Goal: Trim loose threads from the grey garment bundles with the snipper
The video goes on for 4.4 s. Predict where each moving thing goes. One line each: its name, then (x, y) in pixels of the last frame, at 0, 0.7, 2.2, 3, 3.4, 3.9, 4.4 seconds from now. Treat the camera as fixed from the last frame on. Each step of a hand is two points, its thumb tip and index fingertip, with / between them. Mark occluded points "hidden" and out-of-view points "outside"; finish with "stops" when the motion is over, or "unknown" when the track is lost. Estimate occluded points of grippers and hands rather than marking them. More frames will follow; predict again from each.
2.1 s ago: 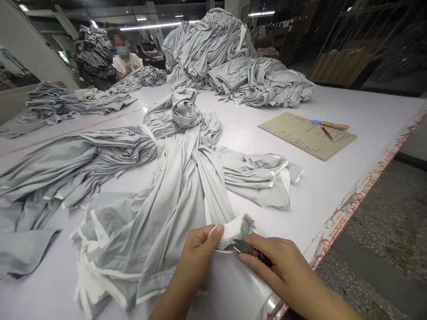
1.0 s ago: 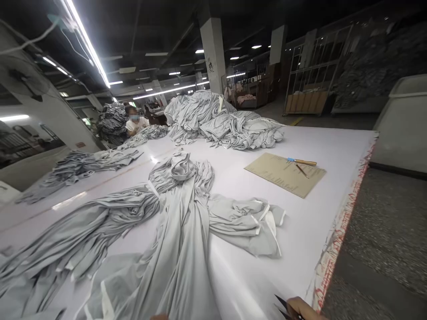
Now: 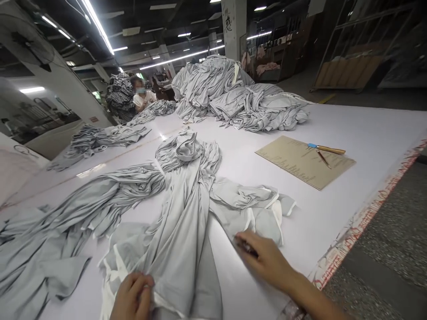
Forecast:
black thread snipper: (247, 247) (248, 225) (245, 237) (236, 254) (236, 255) (280, 219) (272, 228)
left hand: (145, 283)/(150, 281) (233, 241)/(233, 231) (215, 246)/(216, 251) (215, 234)/(217, 260) (215, 233)/(219, 259) (176, 250)/(172, 259) (231, 253)/(229, 271)
right hand: (242, 247)/(235, 242) (245, 229)/(241, 218) (237, 239)/(235, 241) (229, 252)/(232, 259) (226, 252)/(229, 258) (271, 220)/(272, 218) (266, 229)/(262, 227)

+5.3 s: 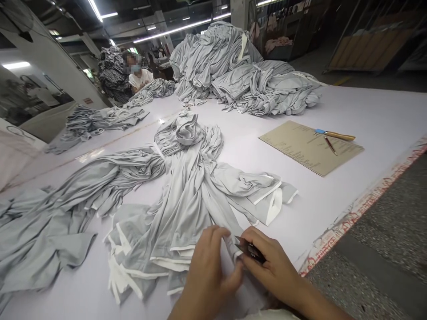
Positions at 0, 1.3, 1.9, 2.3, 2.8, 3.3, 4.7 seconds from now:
black thread snipper: (251, 251) (250, 260) (250, 261) (262, 227) (251, 253) (252, 250) (266, 231)
left hand: (229, 255)/(227, 232) (231, 262)/(230, 244) (228, 265)/(231, 244) (228, 237)/(231, 251) (229, 234)/(228, 259) (218, 239)/(207, 262) (244, 240)/(244, 227)
right hand: (245, 251)/(244, 256) (241, 261)/(251, 275) (241, 260)/(247, 275) (250, 228)/(250, 231) (240, 253)/(243, 260) (244, 247)/(252, 264) (255, 228)/(256, 233)

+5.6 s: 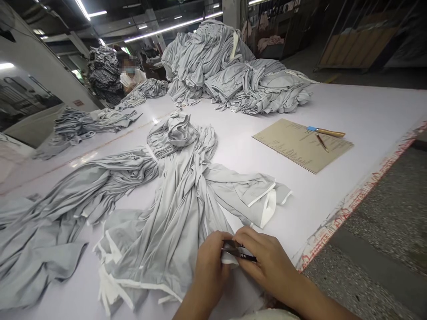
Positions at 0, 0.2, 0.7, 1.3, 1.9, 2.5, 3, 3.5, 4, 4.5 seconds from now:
black thread snipper: (240, 252) (245, 246) (252, 249) (247, 253) (246, 253) (242, 256) (244, 252) (250, 251) (245, 255) (266, 194)
left hand: (223, 255)/(234, 245) (226, 252)/(234, 246) (224, 248)/(226, 241) (224, 253)/(227, 244) (224, 250)/(226, 243) (226, 252)/(232, 248) (224, 252)/(227, 245) (222, 232)/(225, 257) (220, 234)/(215, 257) (163, 243)/(158, 255)
right hand: (241, 253)/(233, 251) (242, 248)/(236, 250) (240, 249)/(246, 258) (238, 251)/(239, 260) (237, 251)/(241, 263) (235, 254)/(238, 265) (236, 253)/(240, 253) (240, 251)/(247, 260) (234, 253)/(241, 265) (266, 196)/(259, 191)

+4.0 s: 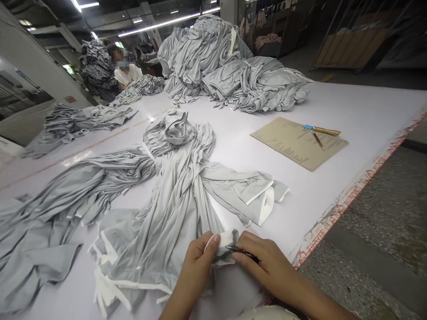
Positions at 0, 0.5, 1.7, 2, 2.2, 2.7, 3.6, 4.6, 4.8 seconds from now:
black thread snipper: (244, 253) (264, 192) (250, 241) (250, 245) (242, 251) (242, 253) (249, 253) (245, 247) (242, 249)
left hand: (218, 232)/(213, 256) (160, 243)/(156, 255) (211, 249)/(211, 227) (217, 240)/(222, 236) (221, 241)/(221, 239) (225, 239)/(219, 239) (223, 240)/(219, 239) (218, 234)/(220, 256) (222, 233)/(222, 257)
right hand: (233, 251)/(240, 263) (263, 193)/(257, 189) (239, 247)/(238, 244) (237, 249)/(236, 246) (232, 253)/(235, 259) (232, 251)/(235, 264) (231, 261)/(236, 255) (234, 246)/(237, 256) (233, 248)/(237, 259)

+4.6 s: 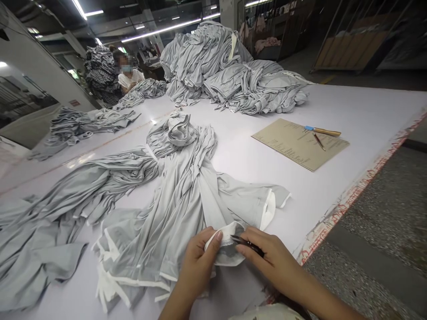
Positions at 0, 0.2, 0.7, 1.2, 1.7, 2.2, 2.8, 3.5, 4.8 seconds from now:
black thread snipper: (248, 244) (246, 246) (283, 199) (255, 239) (244, 255) (246, 254) (242, 254) (243, 248) (245, 252)
left hand: (222, 231)/(223, 252) (225, 231)/(226, 253) (143, 240)/(148, 235) (237, 239)/(234, 217) (221, 253)/(228, 240) (223, 249)/(225, 239) (223, 251)/(224, 239) (224, 244)/(221, 237) (223, 229)/(222, 253)
right hand: (238, 243)/(240, 254) (237, 246)/(241, 256) (278, 198)/(272, 189) (249, 239)/(247, 242) (235, 255)/(239, 263) (235, 252)/(243, 264) (233, 255)/(241, 267) (233, 254)/(234, 249) (235, 251)/(242, 261)

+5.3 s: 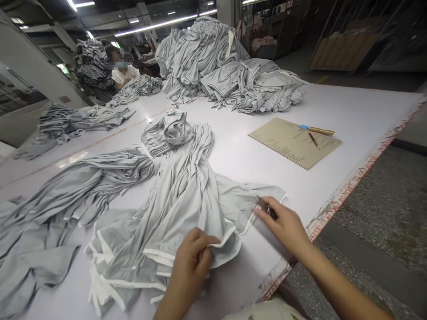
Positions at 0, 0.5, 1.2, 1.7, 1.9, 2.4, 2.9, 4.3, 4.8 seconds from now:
black thread snipper: (268, 209) (252, 214) (238, 241) (239, 238) (235, 245) (235, 245) (236, 240) stops
left hand: (208, 244)/(216, 250) (152, 242)/(157, 242) (210, 247)/(216, 229) (212, 246)/(219, 232) (213, 248)/(219, 233) (214, 248)/(219, 232) (217, 242)/(218, 231) (217, 223)/(222, 243) (215, 221)/(227, 235)
right hand: (253, 208)/(255, 205) (255, 217)/(248, 214) (228, 244)/(232, 247) (231, 239)/(235, 248) (228, 244)/(234, 256) (229, 245)/(231, 257) (227, 243)/(233, 254) (232, 237)/(237, 248) (229, 240)/(234, 247)

